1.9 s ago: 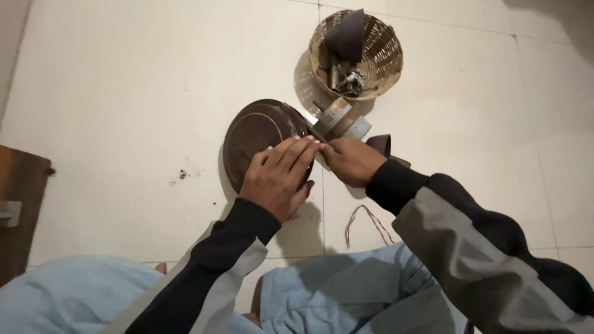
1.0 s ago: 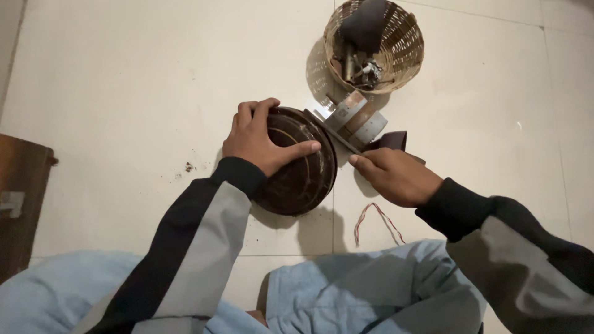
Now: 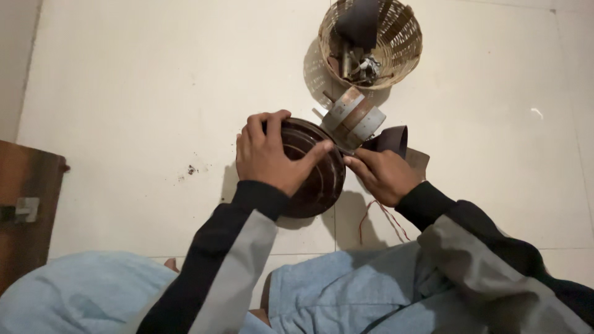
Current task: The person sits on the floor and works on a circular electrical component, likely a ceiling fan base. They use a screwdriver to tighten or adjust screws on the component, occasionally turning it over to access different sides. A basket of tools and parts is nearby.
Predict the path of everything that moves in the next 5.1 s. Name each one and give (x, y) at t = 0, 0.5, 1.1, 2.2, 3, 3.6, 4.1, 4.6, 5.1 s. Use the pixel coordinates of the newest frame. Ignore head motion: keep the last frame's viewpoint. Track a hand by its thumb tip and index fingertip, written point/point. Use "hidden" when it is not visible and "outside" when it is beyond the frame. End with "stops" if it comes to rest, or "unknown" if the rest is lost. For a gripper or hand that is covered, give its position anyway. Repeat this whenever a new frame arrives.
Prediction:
round dark brown ceiling fan motor housing: (297, 168) (293, 168) (295, 172) (292, 166) (289, 166) (285, 162) (285, 159) (287, 163) (286, 154)
dark metal screwdriver with looped handle: (345, 152) (347, 153) (345, 151) (352, 160) (375, 200) (367, 210) (368, 204) (357, 180) (353, 178)
left hand: (329, 146)/(284, 117) (323, 131)/(292, 120) (313, 130)/(293, 132) (339, 194)/(326, 125) (342, 174)/(337, 130) (333, 176)/(340, 132) (330, 165)/(339, 127) (336, 195)/(343, 156) (322, 187)/(322, 140)
right hand: (347, 160)/(358, 171) (348, 156)/(357, 166) (348, 155)/(356, 167) (358, 155)/(365, 181) (362, 172)/(354, 187) (351, 180)/(348, 193) (355, 175)/(347, 193) (348, 176)/(337, 181) (350, 177)/(346, 194)

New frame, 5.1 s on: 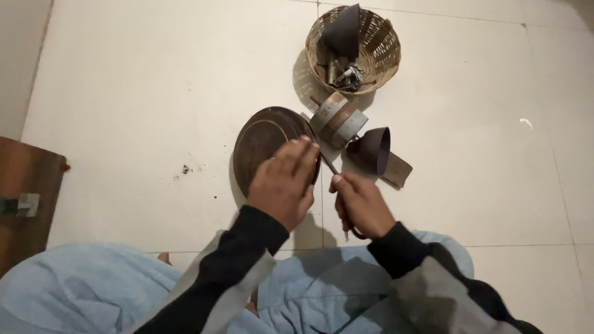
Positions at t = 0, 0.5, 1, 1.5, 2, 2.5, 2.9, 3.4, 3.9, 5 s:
round dark brown ceiling fan motor housing: (276, 156) (280, 139) (277, 139) (271, 147) (278, 148) (279, 151) (264, 164) (273, 163) (280, 165) (285, 165)
dark metal screwdriver with looped handle: (334, 173) (361, 157) (330, 167) (291, 134) (291, 134) (291, 134) (291, 134) (291, 134) (291, 134) (371, 130)
left hand: (310, 187)/(309, 142) (313, 159)/(308, 129) (308, 143)/(306, 135) (287, 173)/(291, 159) (249, 143)/(227, 153) (242, 124)/(241, 149) (222, 106)/(232, 114) (235, 126)/(246, 122) (280, 146)/(271, 142) (288, 147)/(276, 143)
right hand: (337, 178)/(334, 194) (369, 173)/(372, 191) (331, 181)/(336, 169) (321, 120)/(310, 115) (322, 119)/(312, 110) (314, 123)/(302, 106) (279, 154)/(261, 140) (296, 154)/(291, 140) (310, 157)/(305, 146) (384, 99)/(387, 90)

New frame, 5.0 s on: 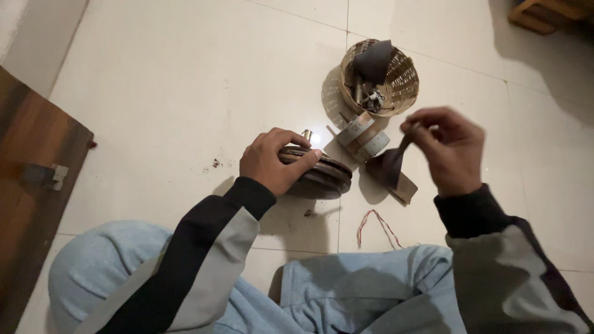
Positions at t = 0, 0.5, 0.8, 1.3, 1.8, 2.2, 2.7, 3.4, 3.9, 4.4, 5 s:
dark metal screwdriver with looped handle: (401, 150) (405, 130) (411, 135) (388, 143) (349, 176) (332, 195) (379, 143) (373, 194) (383, 206) (369, 170) (352, 173)
left hand: (319, 156)/(305, 151) (316, 152)/(303, 153) (317, 153)/(304, 153) (314, 150)/(304, 152) (317, 146)/(309, 152) (312, 136)/(302, 143) (330, 154)/(320, 159) (333, 163)/(312, 166) (332, 168)/(306, 168) (323, 167)/(306, 164) (323, 160)/(313, 159)
right hand: (410, 126)/(413, 119) (462, 76)/(454, 81) (493, 85)/(483, 85) (462, 102)/(451, 105) (382, 203)/(395, 196) (358, 257)/(365, 247) (441, 73)/(428, 85) (441, 193)/(435, 196) (449, 205)/(436, 207) (433, 138)/(430, 136) (399, 151)/(395, 144)

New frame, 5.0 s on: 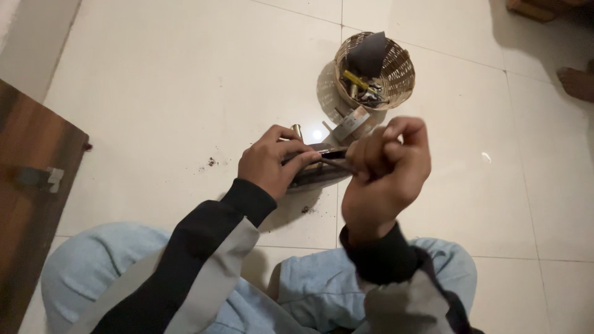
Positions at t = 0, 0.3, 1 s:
round dark brown ceiling fan motor housing: (314, 170) (313, 171) (285, 152)
dark metal screwdriver with looped handle: (345, 167) (335, 172) (309, 244)
left hand: (319, 155)/(309, 155) (322, 161)/(310, 160) (256, 126)/(253, 129)
right hand: (393, 144)/(389, 136) (377, 179)/(377, 172) (343, 272)/(344, 268)

